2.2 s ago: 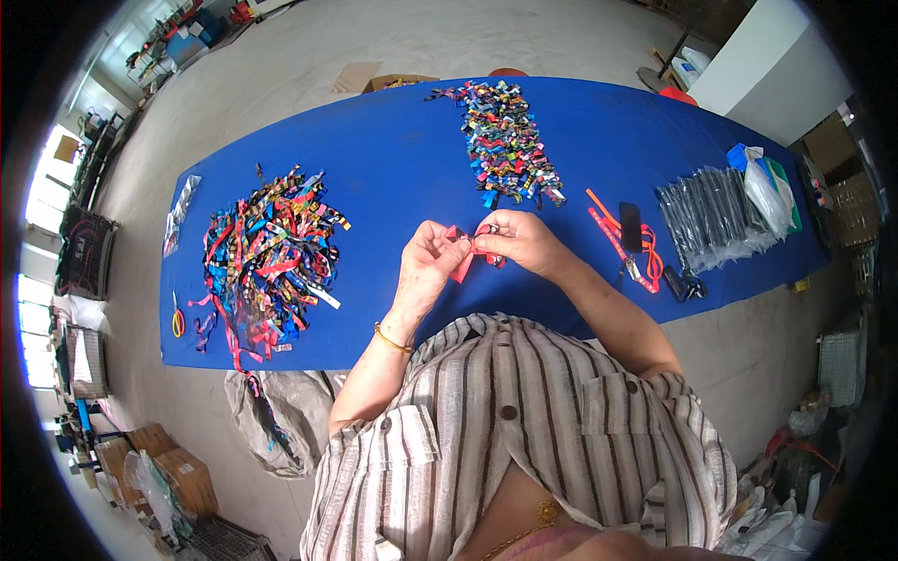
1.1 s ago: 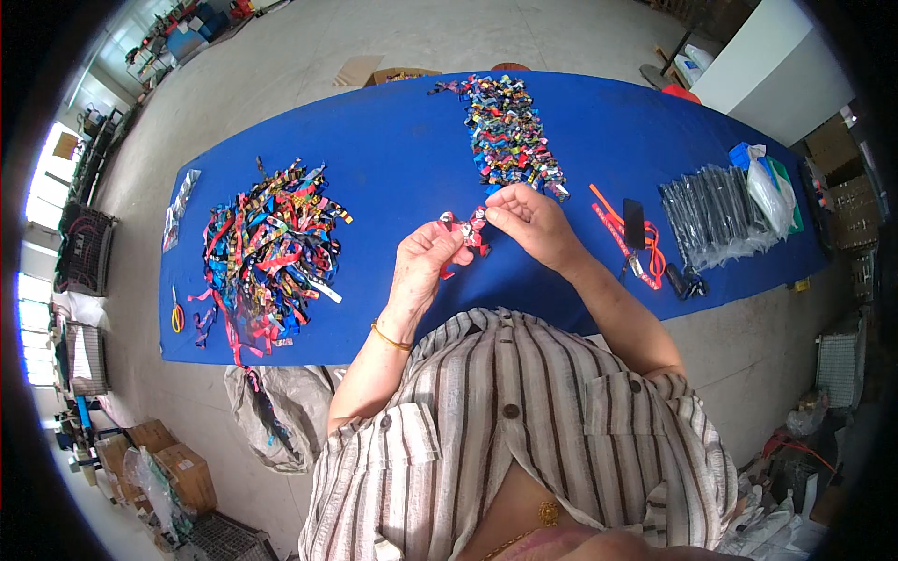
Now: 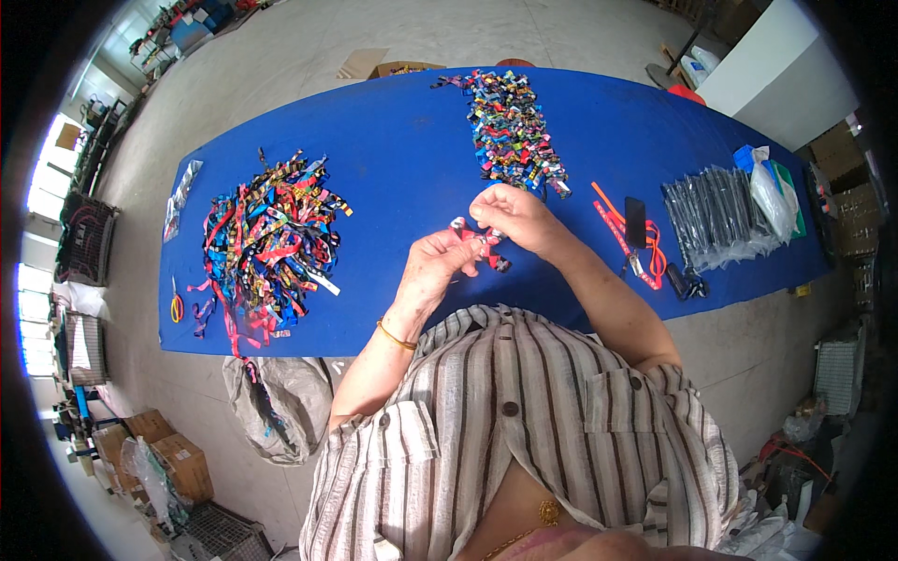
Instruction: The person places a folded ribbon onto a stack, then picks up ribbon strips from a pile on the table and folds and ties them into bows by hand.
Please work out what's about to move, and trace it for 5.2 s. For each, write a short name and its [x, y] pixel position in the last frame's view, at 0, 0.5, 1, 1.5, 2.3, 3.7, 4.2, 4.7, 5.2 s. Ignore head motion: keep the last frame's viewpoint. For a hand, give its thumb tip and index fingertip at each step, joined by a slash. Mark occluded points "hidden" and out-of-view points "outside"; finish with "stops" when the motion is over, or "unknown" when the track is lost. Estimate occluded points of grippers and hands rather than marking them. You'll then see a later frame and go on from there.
red patterned ribbon bow: [480, 243] [463, 235] [453, 230] [439, 228] [463, 253] [477, 262] [494, 238] [461, 249] [417, 259]
left hand: [477, 244]/[477, 248] [461, 234]/[460, 240] [450, 218]/[456, 227] [433, 215]/[446, 210] [458, 250]/[461, 250] [475, 253]/[477, 258] [472, 271]/[483, 266] [452, 289]/[452, 269] [418, 268]/[415, 272]
right hand: [474, 211]/[473, 212] [470, 232]/[469, 231] [477, 240]/[480, 241] [525, 276]/[518, 273] [700, 517]/[629, 524] [487, 254]/[487, 250] [504, 237]/[508, 235] [478, 249]/[482, 245] [422, 275]/[429, 267]

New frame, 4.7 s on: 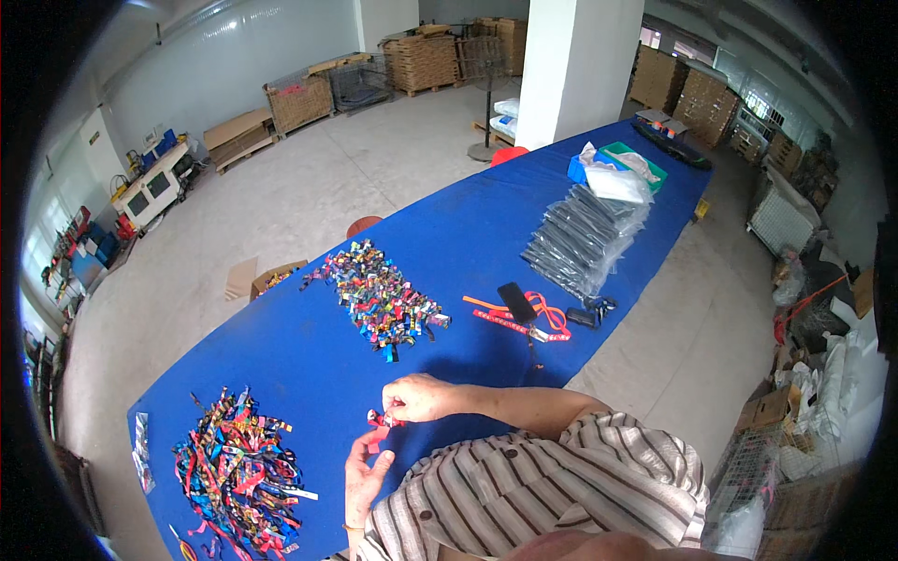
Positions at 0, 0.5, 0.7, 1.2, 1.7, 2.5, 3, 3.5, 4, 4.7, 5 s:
red patterned ribbon bow: [382, 421] [353, 446] [341, 450] [330, 433] [347, 441] [355, 380] [351, 375] [346, 373] [327, 325] [317, 282] [320, 280]
left hand: [394, 454]/[386, 439] [359, 452]/[359, 456] [336, 448]/[342, 452] [329, 429]/[336, 429] [358, 447]/[358, 451] [346, 447]/[346, 444] [337, 426]/[329, 424] [322, 389]/[303, 385] [322, 394]/[302, 389] stops
right hand: [392, 415]/[395, 410] [364, 455]/[367, 447] [362, 463]/[362, 455] [354, 430]/[351, 421] [359, 440]/[362, 435] [366, 374]/[373, 370] [360, 369]/[367, 367] [352, 369]/[356, 367] [330, 320]/[333, 317] [321, 275]/[322, 275] [323, 273]/[324, 270]

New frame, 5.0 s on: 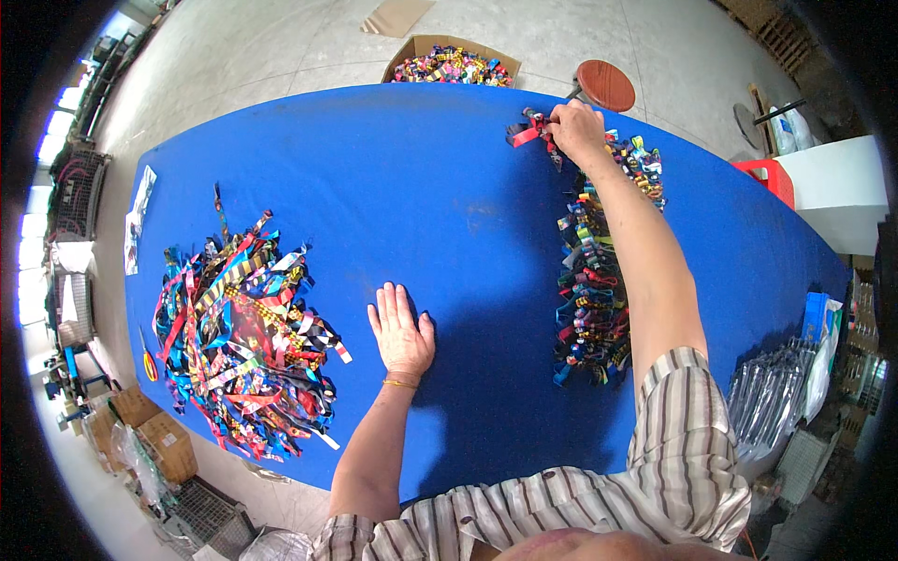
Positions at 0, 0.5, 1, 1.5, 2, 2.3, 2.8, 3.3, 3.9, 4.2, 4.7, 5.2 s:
left hand: [422, 316]/[396, 286] [422, 318]/[395, 289] [432, 299]/[405, 270] [448, 430]/[449, 392] [438, 440]/[446, 407] [437, 435]/[446, 405] [436, 438]/[441, 407] [431, 441]/[439, 412] [380, 370]/[366, 347] [334, 341]/[321, 322] [315, 359]/[306, 341] [348, 399]/[330, 379]
right hand: [551, 125]/[555, 121] [525, 200]/[526, 193] [512, 473]/[496, 439] [510, 458]/[499, 420] [520, 457]/[508, 419] [522, 469]/[514, 428] [523, 469]/[509, 431] [515, 472]/[509, 431] [518, 472]/[509, 432] [513, 473]/[503, 435] [513, 475]/[510, 435] [515, 473]/[512, 433]

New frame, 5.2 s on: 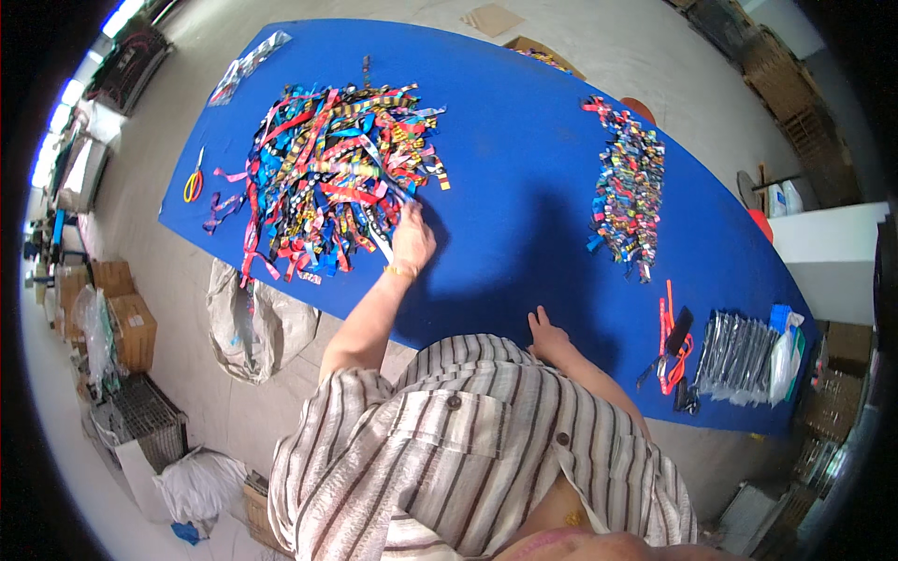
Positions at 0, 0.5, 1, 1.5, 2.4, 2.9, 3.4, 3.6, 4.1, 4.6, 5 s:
blue patterned ribbon: [394, 189] [465, 273] [494, 280] [496, 253] [527, 282] [551, 282] [566, 284] [531, 262] [564, 308] [605, 326] [624, 338]
multicolored printed ribbon strip: hidden [445, 278] [496, 315] [515, 328] stops
left hand: [423, 225]/[416, 204] [494, 317]/[504, 309] [469, 270]/[473, 266] [415, 229]/[413, 228] [455, 285]/[456, 273] [517, 283]/[526, 253] [506, 245]/[514, 238] [523, 253]/[535, 245] [557, 316]/[577, 302] [589, 324]/[599, 311] [610, 326]/[616, 318]
right hand: [531, 351]/[534, 314] [493, 312]/[493, 305] [528, 298]/[529, 300] [586, 284]/[586, 283] [589, 308]/[588, 313] [585, 298]/[588, 296] [628, 334]/[632, 334] [595, 346]/[601, 335] [565, 319]/[558, 307] [617, 331]/[610, 332] [641, 347]/[626, 350]

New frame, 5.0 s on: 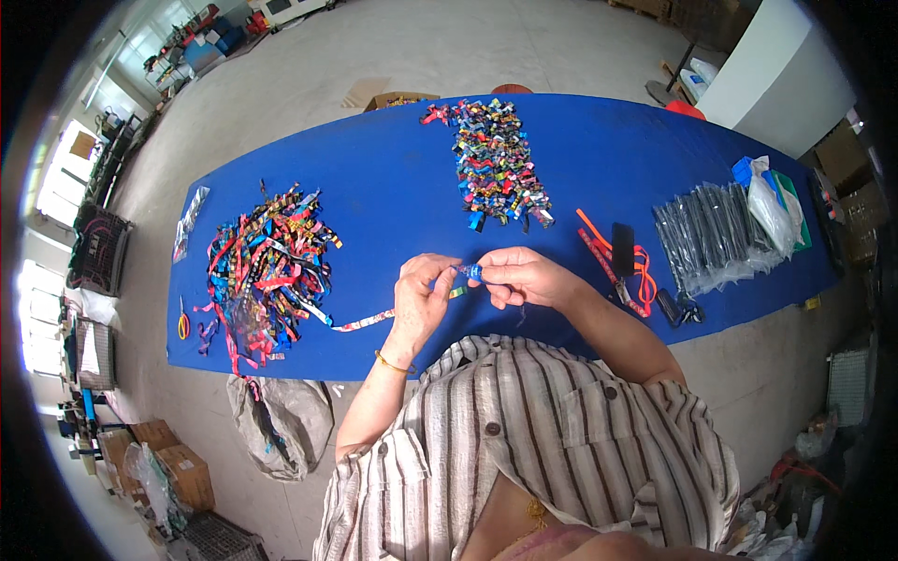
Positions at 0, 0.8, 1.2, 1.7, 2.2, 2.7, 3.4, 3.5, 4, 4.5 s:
blue patterned ribbon: [470, 272] [443, 243] [411, 253] [401, 260] [439, 260] [437, 240] [435, 235] [428, 233] [419, 242] [427, 235]
left hand: [453, 269]/[455, 260] [437, 263]/[440, 255] [415, 268]/[421, 258] [403, 251]/[408, 259] [443, 257]/[444, 262] [421, 220]/[428, 223] [410, 222]/[416, 223] [416, 225]/[420, 229] [412, 232]/[417, 236] [416, 225]/[424, 229]
right hand: [487, 269]/[476, 281] [453, 250]/[429, 240] [416, 260]/[399, 245] [416, 263]/[405, 243] [440, 242]/[443, 245] [458, 256]/[458, 265] [451, 224]/[439, 224] [448, 220]/[436, 223] [423, 235]/[409, 238] [434, 234]/[428, 243]

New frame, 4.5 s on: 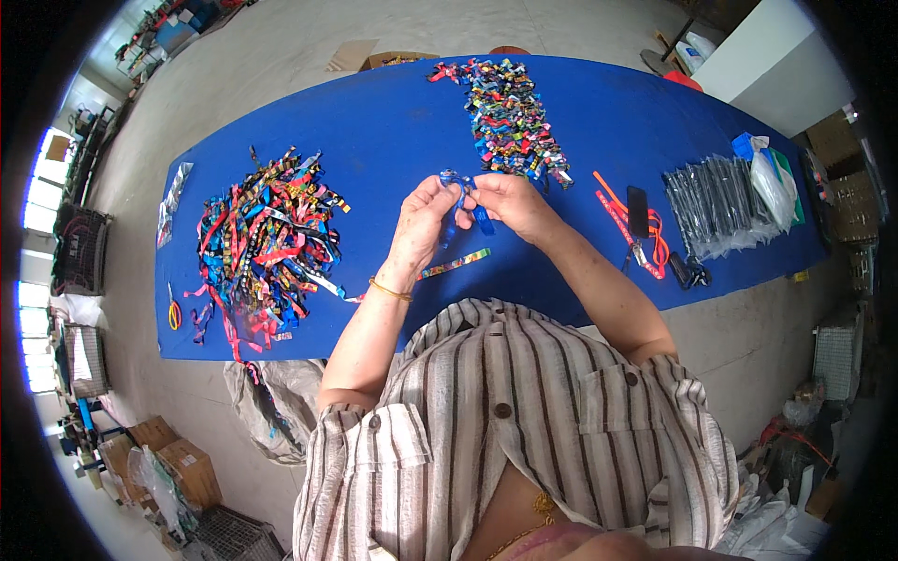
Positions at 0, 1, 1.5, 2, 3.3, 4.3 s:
blue patterned ribbon: [466, 196] [479, 197] [469, 199] [460, 216] [481, 249] [462, 220]
left hand: [455, 186]/[464, 189] [466, 178]/[476, 180] [454, 193]/[452, 189] [456, 220]/[453, 208] [474, 224]/[471, 226] [470, 228]/[455, 228]
right hand: [472, 196]/[466, 205] [498, 183]/[491, 186] [486, 193]/[483, 180] [468, 213]/[462, 187] [500, 243]/[502, 238] [472, 229]/[477, 222]

